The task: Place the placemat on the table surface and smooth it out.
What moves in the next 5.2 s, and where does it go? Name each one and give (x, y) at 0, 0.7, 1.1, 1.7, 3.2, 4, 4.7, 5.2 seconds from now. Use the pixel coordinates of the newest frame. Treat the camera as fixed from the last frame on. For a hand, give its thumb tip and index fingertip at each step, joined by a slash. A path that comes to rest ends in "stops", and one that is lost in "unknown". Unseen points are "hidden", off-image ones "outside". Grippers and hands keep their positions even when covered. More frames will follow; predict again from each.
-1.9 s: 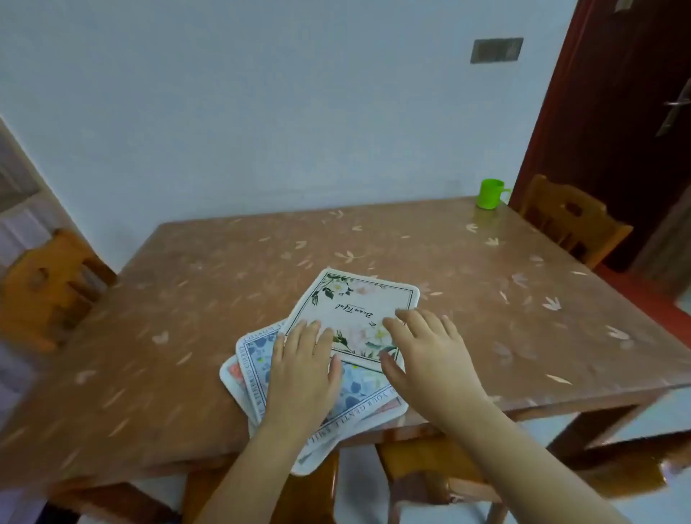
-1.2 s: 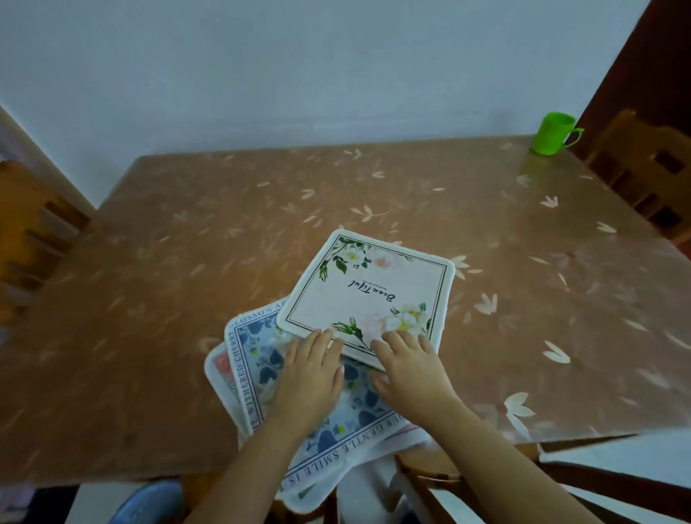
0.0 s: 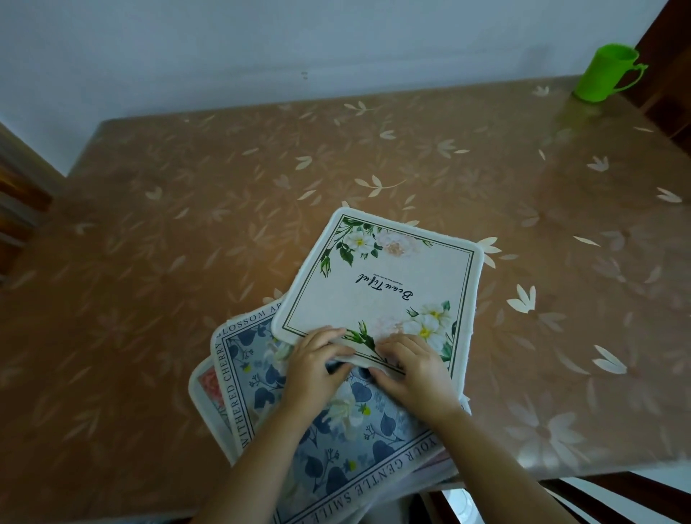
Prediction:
white floral "Beautiful" placemat: (380, 290) (401, 326) (443, 387) outside outside outside outside outside
left hand: (350, 362)/(352, 350) (393, 379)/(393, 372) (437, 437)/(442, 429) outside outside outside outside outside
right hand: (372, 370)/(381, 352) (424, 379)/(423, 377) (485, 439)/(490, 439) outside outside outside outside outside

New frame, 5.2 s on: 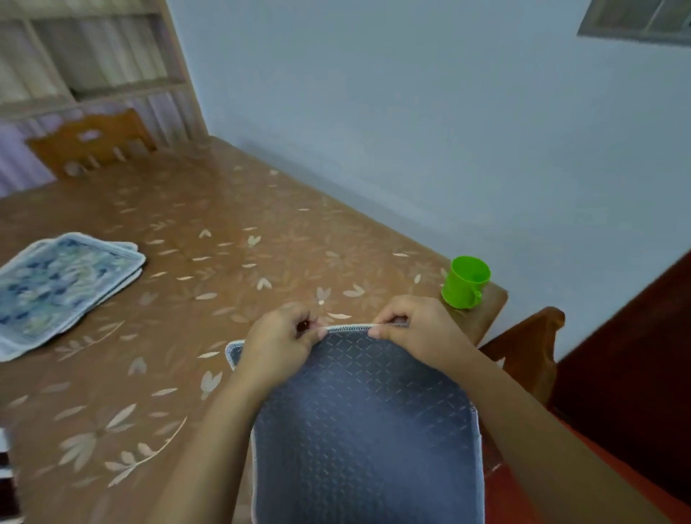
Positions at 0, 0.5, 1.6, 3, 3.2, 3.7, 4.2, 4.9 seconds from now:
white floral "Beautiful" placemat: (365, 438) (318, 304) (315, 334) (331, 322) (335, 317) (345, 314) (347, 315) (306, 355)
left hand: (322, 328)/(318, 335) (270, 232)/(269, 231) (343, 387)/(342, 387) (372, 370)/(370, 369) (381, 374)/(370, 367) (386, 356)/(390, 354) (361, 373)/(360, 370) (347, 399)/(351, 394)
right hand: (367, 330)/(371, 329) (311, 232)/(314, 228) (367, 367)/(367, 362) (376, 360)/(375, 359) (386, 348)/(385, 347) (388, 352)/(388, 351) (407, 344)/(409, 341) (378, 363)/(373, 361)

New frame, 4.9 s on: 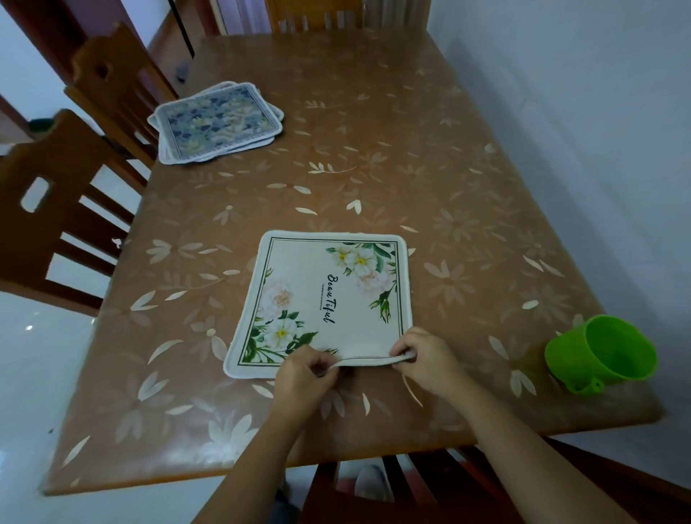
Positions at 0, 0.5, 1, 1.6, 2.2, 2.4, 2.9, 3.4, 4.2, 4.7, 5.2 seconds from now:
white floral "Beautiful" placemat: (327, 298) (334, 299) (345, 292) (363, 292) (374, 294) (381, 292) (394, 297) (395, 297) (349, 299) (377, 304) (379, 305)
left hand: (338, 366)/(337, 367) (344, 364)/(344, 361) (323, 367)/(326, 363) (358, 374)/(365, 366) (389, 370)/(387, 367) (380, 370)/(382, 366) (405, 360)/(405, 359) (363, 361)/(365, 357) (344, 384)/(344, 378) (372, 390)/(372, 382) (343, 399)/(344, 392)
right hand: (395, 360)/(390, 354) (367, 350)/(366, 351) (387, 350)/(382, 348) (390, 357)/(386, 353) (398, 365)/(399, 363) (427, 360)/(428, 358) (412, 360)/(412, 355) (423, 368)/(421, 364) (402, 371)/(402, 368) (435, 381)/(435, 378) (444, 388)/(444, 386)

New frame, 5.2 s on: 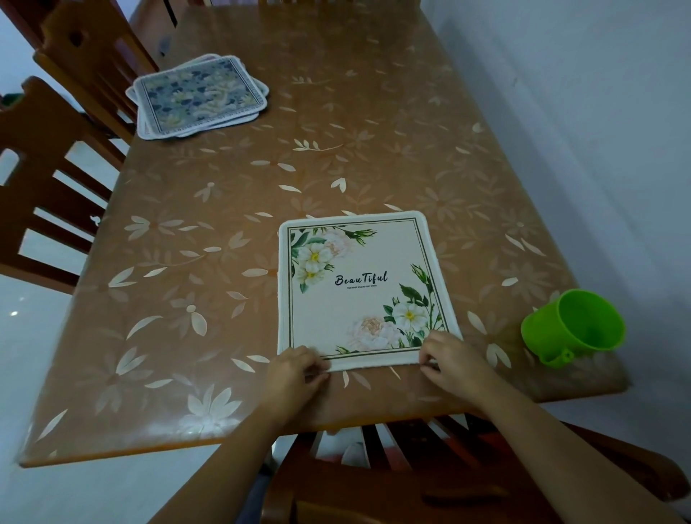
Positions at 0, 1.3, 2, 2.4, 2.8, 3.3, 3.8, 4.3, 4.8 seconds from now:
white floral "Beautiful" placemat: (362, 282) (371, 295) stops
left hand: (323, 372)/(324, 365) (333, 390)/(330, 388) (333, 394)/(329, 377) (339, 378)/(322, 329) (345, 327)/(335, 291) (348, 257)/(341, 231) (336, 270)/(316, 243) (357, 337)/(334, 295) (354, 367)/(345, 324)
right hand: (422, 361)/(422, 360) (453, 379)/(451, 385) (444, 379)/(445, 374) (413, 373)/(403, 339) (367, 343)/(362, 299) (357, 267)/(359, 231) (385, 275)/(402, 247) (385, 335)/(399, 299) (365, 353)/(376, 316)

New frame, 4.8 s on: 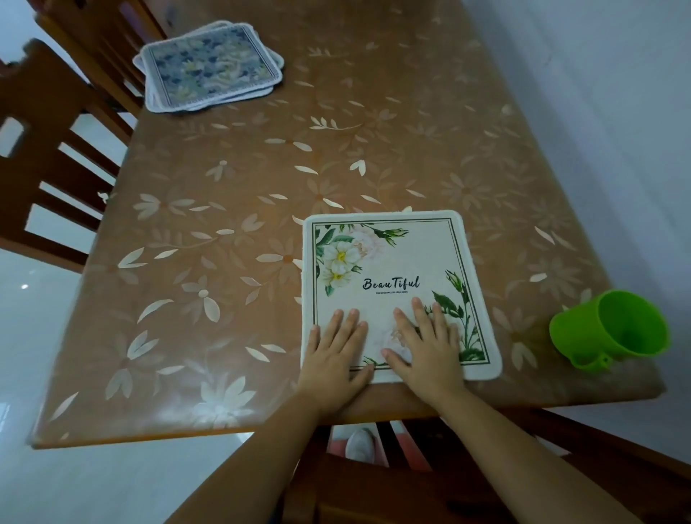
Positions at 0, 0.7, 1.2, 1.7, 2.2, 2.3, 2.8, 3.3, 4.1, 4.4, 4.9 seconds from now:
left hand: (373, 361)/(364, 316) (133, 426)/(143, 393) outside outside outside outside outside outside (94, 20)/(108, 11) (144, 59)/(164, 54) (154, 81)/(174, 75)
right hand: (384, 347)/(396, 308) (180, 400)/(177, 364) outside outside outside outside outside outside (97, 50)/(107, 33) (135, 69)/(151, 63) (149, 90)/(165, 81)

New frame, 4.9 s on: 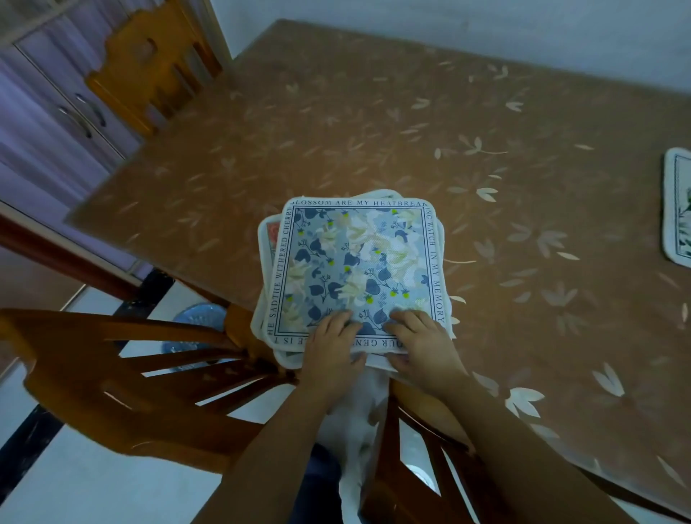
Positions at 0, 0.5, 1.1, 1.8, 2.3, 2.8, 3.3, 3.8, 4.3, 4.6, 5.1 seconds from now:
blue floral placemat: (355, 270) (356, 270) (390, 262) (558, 306) (589, 325) (588, 323) (577, 323) (655, 355) (645, 346) (622, 334) (612, 336)
left hand: (365, 347)/(359, 317) (354, 332)/(355, 327) (404, 315)/(406, 308) (583, 377)/(581, 367) (591, 397)/(597, 394) (626, 403)/(632, 398) (595, 398)/(603, 398) (666, 433)/(673, 434) (627, 421)/(632, 415) (570, 383)/(584, 383) (592, 408)/(592, 401)
right hand: (391, 360)/(387, 330) (391, 336)/(389, 328) (449, 320)/(445, 316) (630, 392)/(627, 386) (661, 426)/(663, 426) (647, 411)/(661, 419) (650, 419)/(657, 420) outside (638, 427)/(657, 438) (624, 416)/(631, 417) (629, 409)/(642, 418)

